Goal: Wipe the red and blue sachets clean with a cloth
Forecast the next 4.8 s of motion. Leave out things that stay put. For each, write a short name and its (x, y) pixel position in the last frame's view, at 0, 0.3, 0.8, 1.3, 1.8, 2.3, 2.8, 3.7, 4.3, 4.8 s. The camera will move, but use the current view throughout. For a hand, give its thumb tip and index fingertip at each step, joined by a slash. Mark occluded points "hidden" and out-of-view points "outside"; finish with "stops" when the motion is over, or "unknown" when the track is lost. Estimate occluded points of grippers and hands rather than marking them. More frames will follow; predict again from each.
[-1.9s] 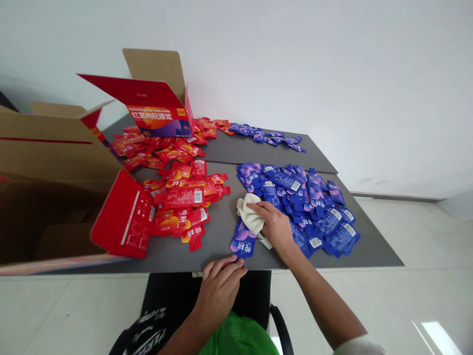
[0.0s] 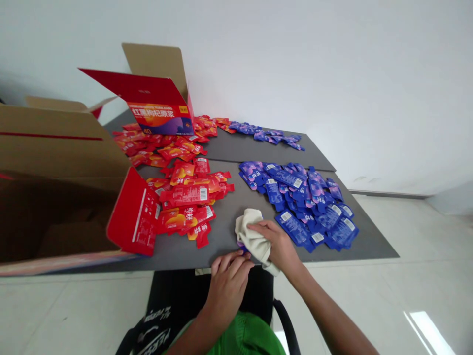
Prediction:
white cloth: (253, 235) (261, 221) (254, 210) (251, 218) (251, 239) (254, 240) (258, 212) (294, 271) stops
blue sachet: (246, 248) (249, 234) (249, 232) (248, 236) (252, 228) (255, 225) (249, 231) (250, 227) (253, 225) (242, 229)
left hand: (247, 267)/(254, 267) (248, 266)/(255, 265) (248, 267)/(255, 266) (248, 266)/(255, 266) (247, 267)/(253, 266) (247, 268)/(253, 266) (249, 268)/(255, 266) (252, 257)/(254, 240) (254, 242)/(251, 223) (242, 231)/(239, 238)
right hand: (257, 239)/(247, 226) (267, 222)/(258, 207) (261, 214)/(252, 202) (258, 221)/(247, 209) (255, 245)/(244, 232) (259, 243)/(249, 227) (261, 213)/(255, 200) (297, 265)/(292, 255) (295, 268)/(291, 257) (297, 268)/(292, 261)

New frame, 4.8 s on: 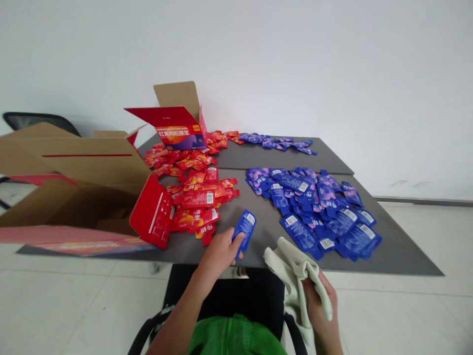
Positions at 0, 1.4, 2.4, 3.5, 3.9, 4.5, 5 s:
white cloth: (296, 279) (233, 252) (246, 218) (245, 224) (245, 218) (245, 217) (242, 239)
blue sachet: (244, 231) (243, 225) (238, 235) (237, 237) (238, 235) (238, 235) (238, 242)
left hand: (243, 232)/(242, 240) (235, 273)/(243, 274) (237, 271)/(245, 267) stops
right hand: (299, 273)/(295, 266) (243, 251)/(228, 237) (251, 219)/(241, 207) (250, 224)/(239, 211) (252, 221)/(241, 211) (251, 219)/(241, 208) (248, 241)/(234, 230)

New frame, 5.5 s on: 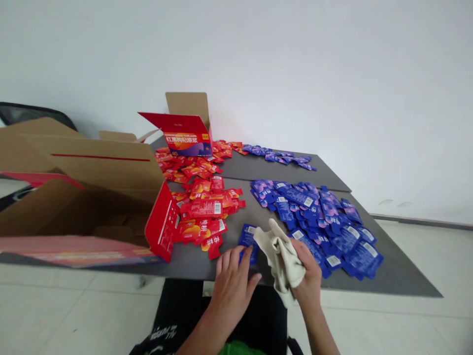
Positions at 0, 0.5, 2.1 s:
white cloth: (282, 258) (290, 282) hidden
blue sachet: (248, 242) (254, 235) (218, 195)
left hand: (255, 273)/(252, 250) (248, 243)/(250, 239) (207, 199)/(218, 192)
right hand: (283, 255)/(282, 241) (288, 275)/(284, 259) unknown

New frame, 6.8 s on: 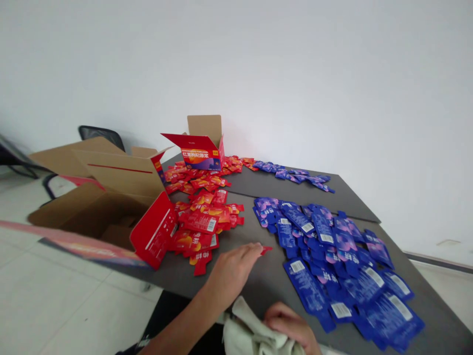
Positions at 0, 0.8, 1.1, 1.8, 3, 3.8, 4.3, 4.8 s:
white cloth: (255, 336) (273, 285) (256, 270) (261, 253) (277, 250) (295, 300) (314, 352) (250, 304)
red sachet: (263, 251) (246, 275) (241, 278) (248, 274) (256, 277) (266, 270) (252, 276) (253, 264)
left hand: (249, 256)/(264, 248) (249, 320)/(253, 309) (248, 316)/(253, 304) (249, 315)/(254, 304) (249, 316)/(254, 304) (268, 297)/(275, 284) (252, 312)/(259, 290) (237, 314)/(248, 314)
right hand: (264, 319)/(263, 329) (274, 287)/(268, 268) (260, 275)/(248, 258) (269, 259)/(259, 243) (282, 248)/(274, 231) unknown

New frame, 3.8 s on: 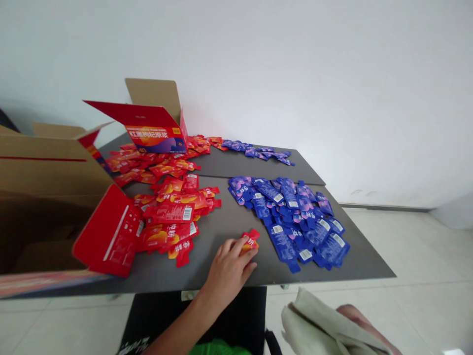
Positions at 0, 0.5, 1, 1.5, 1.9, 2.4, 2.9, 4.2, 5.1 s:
white cloth: (278, 260) (296, 293) (240, 274) (238, 254) (234, 231) (237, 240) (233, 263) (234, 264) (238, 227)
red sachet: (249, 243) (237, 251) (237, 240) (227, 265) (232, 257) (231, 259) (236, 234) (236, 234) (232, 252)
left hand: (253, 264)/(258, 251) (242, 280)/(245, 261) (229, 287)/(239, 283) (229, 286)/(237, 280) (229, 285)/(239, 274) (229, 286)/(239, 275) (227, 286)/(236, 281) (228, 287)/(237, 281) (227, 287)/(238, 273)

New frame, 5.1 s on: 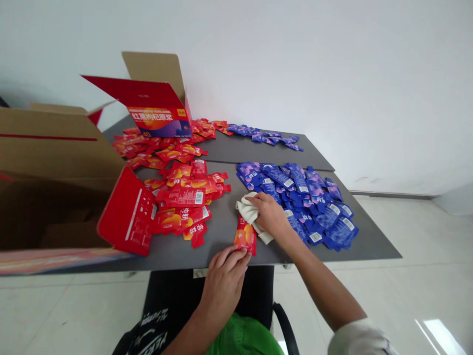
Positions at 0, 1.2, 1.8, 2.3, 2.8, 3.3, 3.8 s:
white cloth: (250, 211) (248, 213) (248, 223) (288, 258) (286, 275) (284, 276) (255, 240)
red sachet: (245, 235) (245, 236) (244, 240) (250, 234) (243, 234) (243, 224) (235, 228)
left hand: (242, 266)/(252, 254) (242, 267)/(252, 254) (243, 267)/(252, 255) (251, 225)/(248, 213) (254, 221)/(250, 209) (246, 253)/(248, 251) (243, 266)/(247, 258)
right hand: (254, 211)/(245, 201) (254, 213)/(244, 202) (251, 222)/(241, 211) (294, 245)/(287, 235) (287, 264)/(280, 259) (289, 264)/(282, 262) (257, 240)/(249, 226)

